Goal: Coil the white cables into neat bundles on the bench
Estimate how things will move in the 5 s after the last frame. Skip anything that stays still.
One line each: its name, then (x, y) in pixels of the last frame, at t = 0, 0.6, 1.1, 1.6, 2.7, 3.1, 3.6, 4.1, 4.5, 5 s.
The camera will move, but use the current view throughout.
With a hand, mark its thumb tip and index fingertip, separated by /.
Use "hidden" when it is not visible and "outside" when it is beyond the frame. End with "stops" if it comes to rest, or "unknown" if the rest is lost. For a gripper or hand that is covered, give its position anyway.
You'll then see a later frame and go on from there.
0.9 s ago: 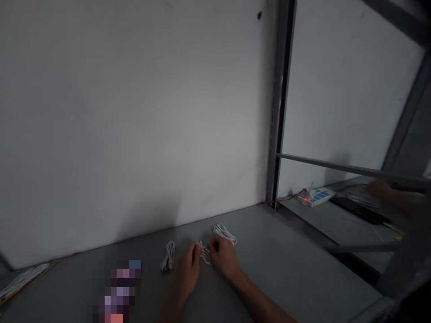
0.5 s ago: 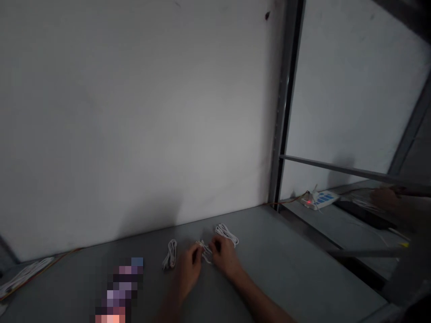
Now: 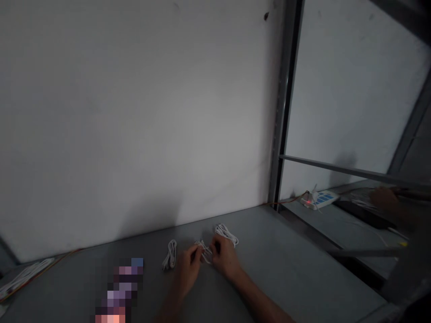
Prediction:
white cable: (205, 252) (205, 253) (204, 249) (206, 253) (196, 248) (193, 237) (205, 236) (205, 240) (206, 239) (205, 243)
left hand: (204, 245)/(206, 259) (202, 244)/(205, 257) (200, 241)/(204, 256) (200, 240)/(206, 252) (196, 254)/(197, 262) (194, 242)/(195, 252) (207, 243)/(205, 255) (205, 244)/(203, 253) (208, 246)/(206, 248) (207, 243)/(197, 236)
right hand: (213, 247)/(212, 252) (210, 244)/(208, 252) (210, 244)/(209, 253) (212, 242)/(212, 250) (218, 234)/(215, 245) (218, 244)/(214, 250) (208, 236)/(207, 243) (214, 235)/(213, 241) (209, 239)/(209, 245) (208, 239)/(211, 244)

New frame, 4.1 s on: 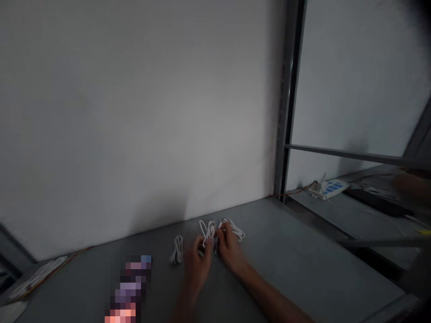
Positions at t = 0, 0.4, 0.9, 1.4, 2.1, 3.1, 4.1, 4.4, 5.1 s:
white cable: (209, 234) (210, 234) (209, 237) (210, 241) (208, 248) (213, 245) (211, 241) (210, 247) (207, 252)
left hand: (210, 238)/(209, 248) (213, 240)/(211, 242) (211, 238)/(202, 231) (210, 237)/(209, 240) (216, 244)/(207, 252) (207, 245)/(212, 245) (199, 234)/(202, 230) (205, 238)/(209, 234) (205, 235)/(210, 250)
right hand: (218, 229)/(218, 235) (213, 234)/(214, 239) (212, 233)/(216, 239) (214, 230)/(216, 237) (210, 238)/(213, 242) (215, 233)/(217, 238) (216, 227)/(221, 235) (211, 237)/(215, 243) (208, 247)/(209, 254)

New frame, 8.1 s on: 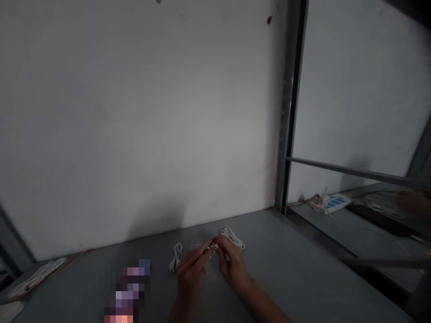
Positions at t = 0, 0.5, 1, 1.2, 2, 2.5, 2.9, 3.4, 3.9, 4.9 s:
white cable: (212, 251) (212, 250) (211, 251) (211, 250) (212, 247) (210, 251) (208, 251) (206, 251) (206, 251) (210, 273)
left hand: (201, 255)/(217, 248) (201, 253)/(214, 250) (198, 254)/(214, 247) (198, 255)/(215, 247) (209, 248)/(210, 241) (211, 256)/(215, 250) (211, 254)/(212, 248) (210, 253)/(211, 249) (209, 252)/(211, 250) (211, 247)/(214, 247)
right hand: (218, 246)/(211, 249) (217, 246)/(211, 247) (215, 245)/(211, 248) (215, 245)/(211, 248) (216, 242)/(216, 247) (213, 247)/(212, 250) (215, 257)/(212, 255) (213, 252)/(210, 252) (210, 252)/(209, 253) (219, 238)/(221, 240)

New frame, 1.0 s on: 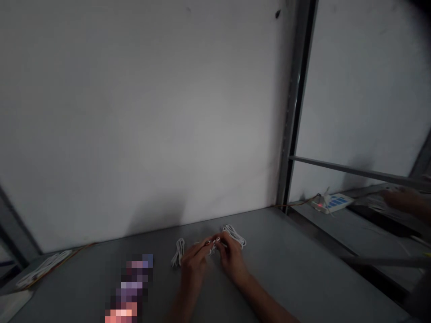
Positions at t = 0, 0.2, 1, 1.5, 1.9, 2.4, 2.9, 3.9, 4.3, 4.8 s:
white cable: (213, 247) (213, 246) (214, 243) (212, 247) (210, 247) (208, 247) (208, 246) (212, 269) (208, 274) (211, 268)
left hand: (201, 249)/(217, 243) (201, 250)/(218, 243) (211, 244)/(212, 237) (213, 251)/(217, 246) (213, 249)/(214, 244) (212, 249)/(213, 245) (211, 248)/(212, 246) (213, 243)/(215, 243) (213, 244)/(213, 246) (220, 270)/(220, 249)
right hand: (217, 241)/(214, 244) (217, 241)/(213, 244) (218, 239)/(218, 243) (215, 243)/(214, 246) (216, 253)/(214, 251) (214, 248)/(212, 248) (212, 248)/(211, 249) (221, 234)/(223, 237) (219, 235)/(221, 239) (227, 228)/(226, 233)

